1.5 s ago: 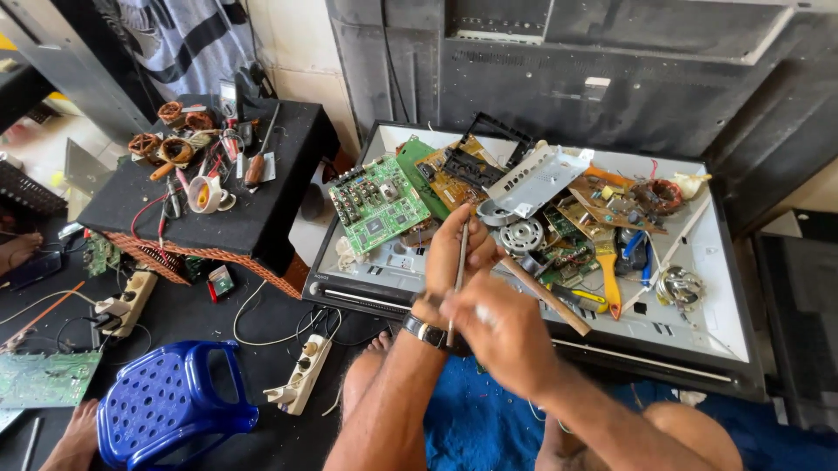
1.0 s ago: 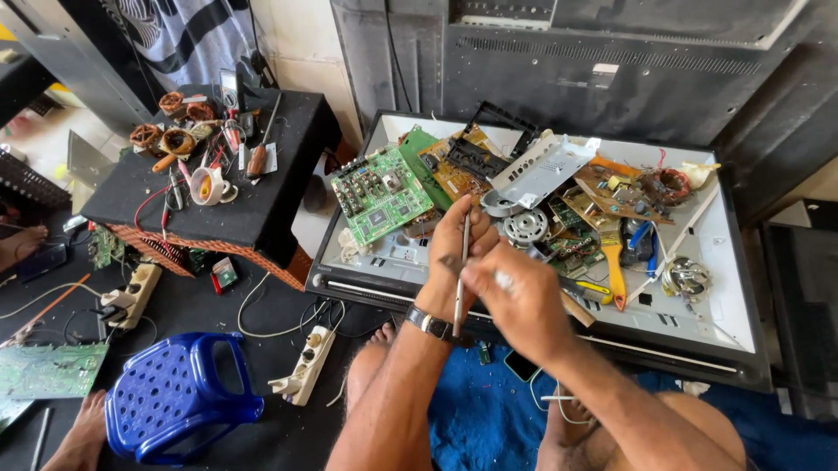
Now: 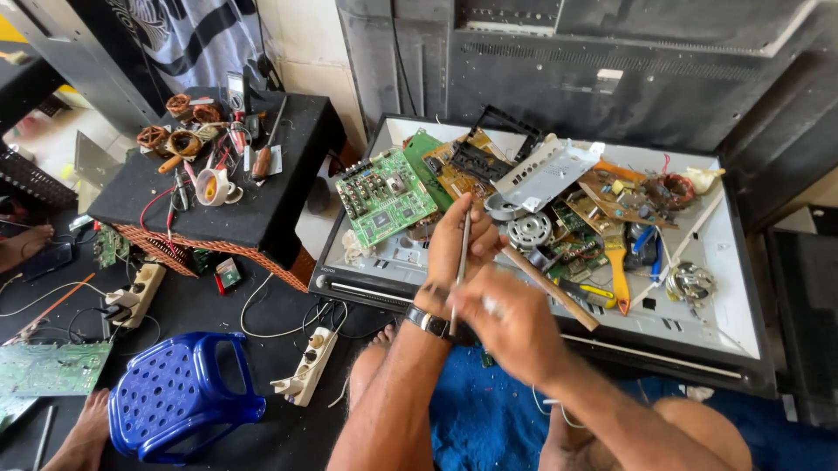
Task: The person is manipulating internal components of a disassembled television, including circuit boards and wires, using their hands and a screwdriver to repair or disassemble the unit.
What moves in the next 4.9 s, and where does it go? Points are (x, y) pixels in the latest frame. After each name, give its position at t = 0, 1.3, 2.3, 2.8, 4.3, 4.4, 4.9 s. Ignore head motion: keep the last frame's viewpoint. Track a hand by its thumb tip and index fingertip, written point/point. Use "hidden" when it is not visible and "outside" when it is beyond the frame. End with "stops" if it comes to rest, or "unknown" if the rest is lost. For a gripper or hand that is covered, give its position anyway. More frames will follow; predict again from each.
flat metal scraper blade: (439, 293) (433, 304) (451, 270) (450, 274) (440, 293) (450, 276) (447, 278)
crumpled white tissue: (491, 305) (486, 318) (502, 287) (500, 292) (492, 313) (502, 295) (497, 297)
left hand: (463, 195)/(466, 218) (457, 190)/(463, 215) (451, 192)/(458, 212) (451, 191)/(459, 213) stops
right hand: (452, 303)/(457, 310) (445, 307)/(451, 315) (462, 279)/(472, 281) (464, 279)/(470, 288) (452, 305)/(460, 307) (460, 287)/(467, 291) (463, 286)/(465, 297)

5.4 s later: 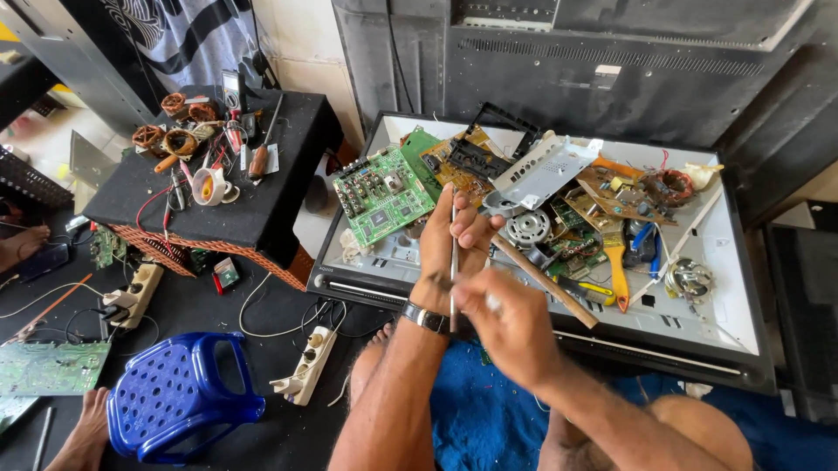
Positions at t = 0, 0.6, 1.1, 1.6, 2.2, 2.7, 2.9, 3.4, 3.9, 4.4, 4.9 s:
thin metal rod: (454, 264) (453, 266) (453, 265) (455, 262) (455, 261) (452, 244) (470, 242) (531, 244) (527, 223) (519, 230) (517, 235)
flat metal scraper blade: (443, 284) (453, 266) (439, 290) (435, 296) (441, 296) (501, 260) (500, 242) (560, 223) (585, 205) (554, 201) (540, 208)
crumpled white tissue: (494, 302) (501, 286) (490, 308) (486, 312) (497, 306) (528, 308) (540, 311) (604, 229) (625, 219) (595, 221) (582, 226)
left hand: (443, 182)/(453, 204) (437, 186)/(447, 206) (440, 187)/(452, 206) (442, 188)/(453, 208) (435, 184)/(450, 207) (392, 178)/(426, 186) (394, 176)/(427, 186) (494, 246)/(505, 242) (490, 240)/(516, 252) (495, 240)/(514, 266) (501, 245)/(515, 270)
right hand: (457, 291)/(458, 301) (464, 278)/(470, 281) (450, 301)/(455, 307) (447, 306)/(454, 314) (452, 296)/(456, 310) (507, 247)/(497, 264) (505, 255)/(499, 270) (569, 220)/(566, 231) (594, 199)/(588, 207) (566, 202)/(567, 211) (550, 208)/(554, 214)

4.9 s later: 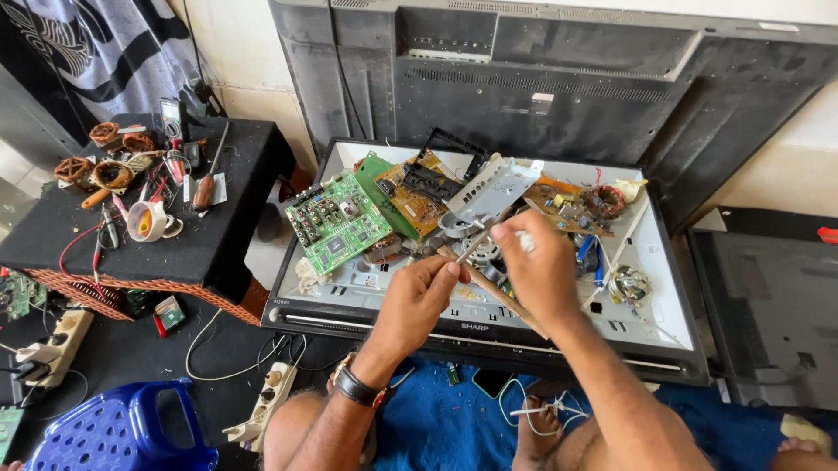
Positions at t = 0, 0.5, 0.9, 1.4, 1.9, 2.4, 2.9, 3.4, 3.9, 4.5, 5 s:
thin metal rod: (467, 253) (466, 252) (466, 254) (466, 255) (464, 236) (458, 235) (465, 229) (481, 245) (481, 246) (484, 234) (496, 238)
flat metal scraper blade: (487, 226) (473, 235) (491, 220) (488, 217) (551, 207) (519, 285) stops
crumpled white tissue: (525, 241) (509, 254) (526, 241) (523, 238) (584, 218) (547, 247) (460, 240) (494, 201) (495, 204) (477, 235) (515, 212)
left hand: (453, 263)/(468, 286) (453, 264)/(469, 283) (457, 266)/(470, 282) (456, 266)/(466, 284) (439, 262)/(460, 282) (438, 261)/(458, 275) (456, 258)/(459, 274) (478, 271)/(472, 287) (472, 274)/(465, 286) (471, 265)/(473, 288) (469, 260)/(496, 286)
right hand: (496, 226)/(500, 231) (481, 238)/(482, 246) (499, 222)/(502, 229) (498, 220)/(499, 226) (564, 207)/(566, 214) (526, 245)/(523, 248) (458, 236)/(445, 223) (503, 191)/(475, 203) (502, 203)/(480, 209) (466, 232)/(456, 235) (533, 195)/(500, 198)

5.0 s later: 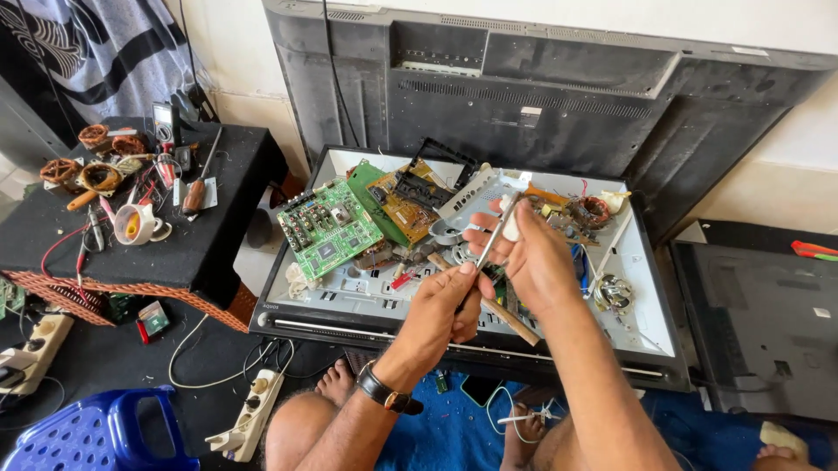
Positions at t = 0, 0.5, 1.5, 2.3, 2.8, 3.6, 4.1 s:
thin metal rod: (491, 242) (485, 256) (501, 256) (495, 201) (515, 204) (507, 209) (537, 256)
crumpled white tissue: (509, 217) (495, 223) (531, 207) (487, 220) (507, 222) (494, 237) (582, 202)
left hand: (464, 263)/(490, 289) (465, 266)/(480, 300) (487, 287)/(485, 307) (476, 272)/(490, 284) (475, 276)/(479, 293) (472, 264)/(483, 291) (506, 303)/(501, 324)
right hand: (528, 201)/(495, 204) (504, 216)/(472, 221) (535, 203)/(512, 201) (484, 227)/(468, 239) (506, 221)/(489, 224) (486, 241)/(472, 247) (585, 200)/(567, 199)

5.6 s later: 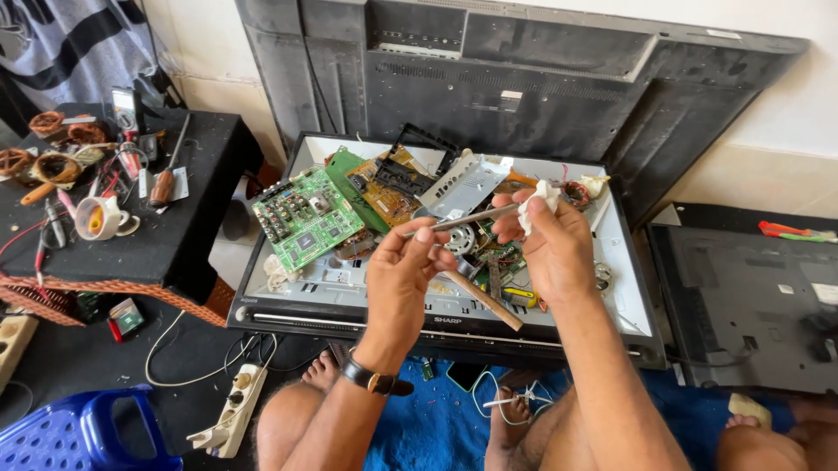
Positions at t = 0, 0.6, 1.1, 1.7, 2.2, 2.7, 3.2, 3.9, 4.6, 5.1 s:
thin metal rod: (474, 217) (437, 224) (407, 218) (404, 220) (379, 222) (359, 201) (467, 231) (483, 211) (438, 244) (437, 239)
crumpled white tissue: (540, 201) (496, 232) (527, 228) (526, 265) (506, 260) stops
small whitish roller ring: (403, 285) (403, 285) (403, 285) (403, 285) (403, 285) (403, 285) hidden hidden (400, 205) (414, 197)
left hand: (424, 231)/(429, 220) (431, 220)/(436, 214) (395, 213)/(405, 211) (396, 212)/(407, 212) (362, 216)/(377, 220) (358, 201)/(370, 188) (469, 247)/(475, 239) (419, 256)/(411, 254) (379, 189)/(402, 192) (404, 196)/(414, 192)
right hand: (537, 201)/(518, 197) (478, 239)/(469, 221) (525, 237)/(523, 235) (528, 275)/(530, 251) outside outside (469, 253)/(472, 273) (487, 234)/(475, 233) (448, 260)/(441, 250) (450, 257)/(430, 255)

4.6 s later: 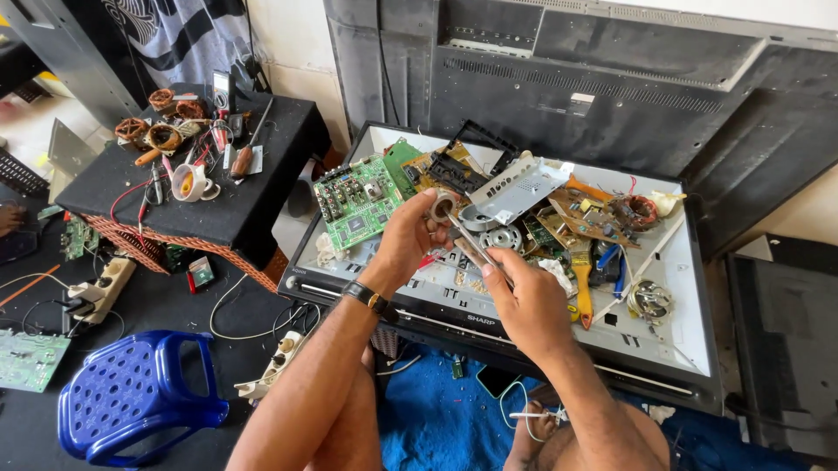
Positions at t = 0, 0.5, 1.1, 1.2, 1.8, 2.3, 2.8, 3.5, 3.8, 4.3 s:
small whitish roller ring: (444, 207) (457, 200) (455, 196) (455, 196) (452, 188) (451, 190) (476, 198) (460, 196) (466, 193) (470, 202)
left hand: (429, 189)/(452, 195) (452, 198)/(463, 195) (446, 190)/(456, 202) (448, 190)/(457, 202) (444, 185)/(455, 179) (427, 178)/(456, 183) (467, 199)/(479, 194) (448, 192)/(461, 191) (447, 186)/(471, 176) (445, 188)/(482, 173)
right hand: (487, 267)/(482, 256) (489, 265)/(471, 260) (485, 260)/(483, 265) (484, 260)/(485, 263) (483, 257)/(486, 265) (484, 264)/(479, 275) (495, 264)/(493, 272) (484, 259)/(482, 275) (491, 259)/(480, 280) (502, 258)/(488, 286)

